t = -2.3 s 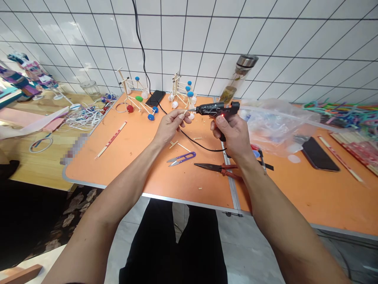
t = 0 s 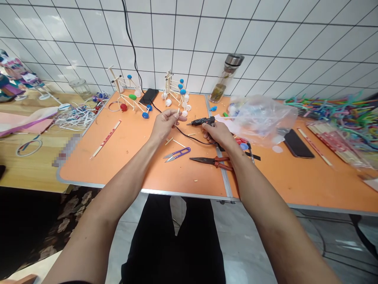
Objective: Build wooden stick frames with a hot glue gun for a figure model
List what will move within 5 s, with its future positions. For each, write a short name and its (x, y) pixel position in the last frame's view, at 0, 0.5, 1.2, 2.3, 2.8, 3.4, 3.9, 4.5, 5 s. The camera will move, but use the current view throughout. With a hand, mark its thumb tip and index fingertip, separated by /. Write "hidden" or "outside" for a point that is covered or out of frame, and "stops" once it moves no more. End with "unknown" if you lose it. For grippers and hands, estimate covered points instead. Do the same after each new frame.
black hot glue gun: (204, 122) hidden hidden (211, 128) (211, 128) (211, 128) hidden hidden hidden
short wooden stick: (176, 114) (181, 118) (192, 120) (178, 133) (180, 128) (179, 129) (188, 124) stops
H-shaped wooden stick frame: (167, 140) (166, 139) (166, 137) (171, 131) (178, 127) (177, 126) (168, 117) stops
left hand: (182, 112)/(181, 114) (188, 116)/(186, 117) (155, 123)/(155, 124) (154, 125)/(154, 128) (158, 122)/(156, 121) (179, 129)/(178, 130) (174, 119)/(170, 119) (177, 123)/(172, 121) (180, 123)/(173, 120)
right hand: (201, 125)/(204, 132) (192, 124)/(195, 123) (192, 125)/(192, 118) (178, 139)/(178, 140) (176, 134)/(179, 135) (180, 135)/(177, 136) (190, 127)/(188, 129) stops

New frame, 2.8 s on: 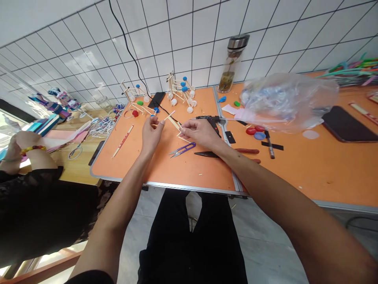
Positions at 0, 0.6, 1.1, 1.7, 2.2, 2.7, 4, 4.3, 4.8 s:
short wooden stick: (180, 125) (179, 126) (188, 120) stops
H-shaped wooden stick frame: (174, 124) (175, 123) (166, 117) stops
left hand: (161, 123)/(159, 122) (181, 127)/(180, 127) (175, 118)/(171, 118) (178, 120)/(174, 119) stops
right hand: (177, 131)/(180, 132) (180, 132)/(179, 133) (190, 122)/(189, 125) stops

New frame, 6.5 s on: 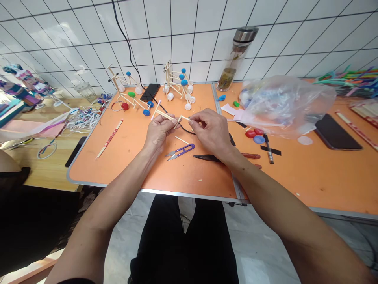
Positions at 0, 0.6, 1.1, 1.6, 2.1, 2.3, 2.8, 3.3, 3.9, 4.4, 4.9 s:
right hand: (192, 121)/(190, 125) (191, 122)/(189, 125) (190, 122)/(188, 125) (189, 122)/(187, 126) (189, 123)/(188, 127) (189, 123)/(188, 127) (190, 123)/(188, 127) (190, 124)/(188, 127) (191, 123)/(189, 126) (186, 126)/(187, 113) (185, 124)/(186, 121)

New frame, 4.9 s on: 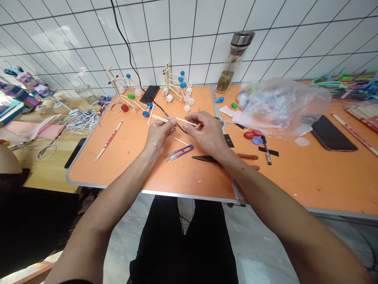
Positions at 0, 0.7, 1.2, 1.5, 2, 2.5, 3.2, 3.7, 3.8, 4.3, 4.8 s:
left hand: (180, 118)/(174, 121) (183, 122)/(178, 123) (184, 122)/(179, 124) (184, 123)/(179, 125) (183, 123)/(179, 125) (184, 123)/(179, 125) (180, 121)/(176, 124) (183, 124)/(178, 125) stops
right hand: (184, 125)/(185, 122) (187, 124)/(186, 128) (187, 124)/(187, 128) (187, 125)/(187, 128) (187, 125)/(187, 128) (187, 124)/(187, 128) (192, 118)/(193, 121) (185, 126)/(186, 129) (186, 127)/(187, 130) stops

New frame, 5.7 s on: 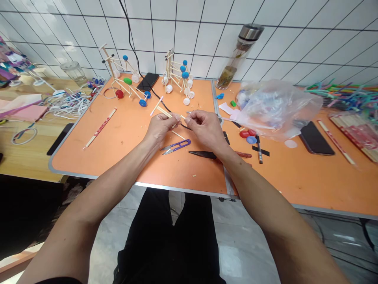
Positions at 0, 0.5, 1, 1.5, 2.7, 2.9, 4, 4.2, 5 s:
short wooden stick: (185, 118) (187, 120) (185, 125) (190, 137) (197, 144) (196, 144) (187, 121) (186, 120) (191, 126)
H-shaped wooden stick frame: (166, 112) (164, 112) (165, 112) (178, 117) (190, 119) (187, 120) (170, 107) (168, 107) (175, 108)
left hand: (183, 118)/(178, 120) (183, 115)/(176, 117) (178, 115)/(177, 118) (191, 122)/(188, 126) (198, 132)/(192, 135) (197, 130)/(190, 135) (184, 109)/(178, 116) (182, 108)/(177, 116) (187, 114)/(181, 120)
right hand: (185, 119)/(187, 125) (192, 107)/(193, 116) (194, 114)/(193, 116) (185, 117)/(189, 122) (183, 118)/(191, 124) (184, 115)/(191, 123) (186, 114)/(193, 120) (187, 112)/(194, 118) (187, 113)/(191, 121)

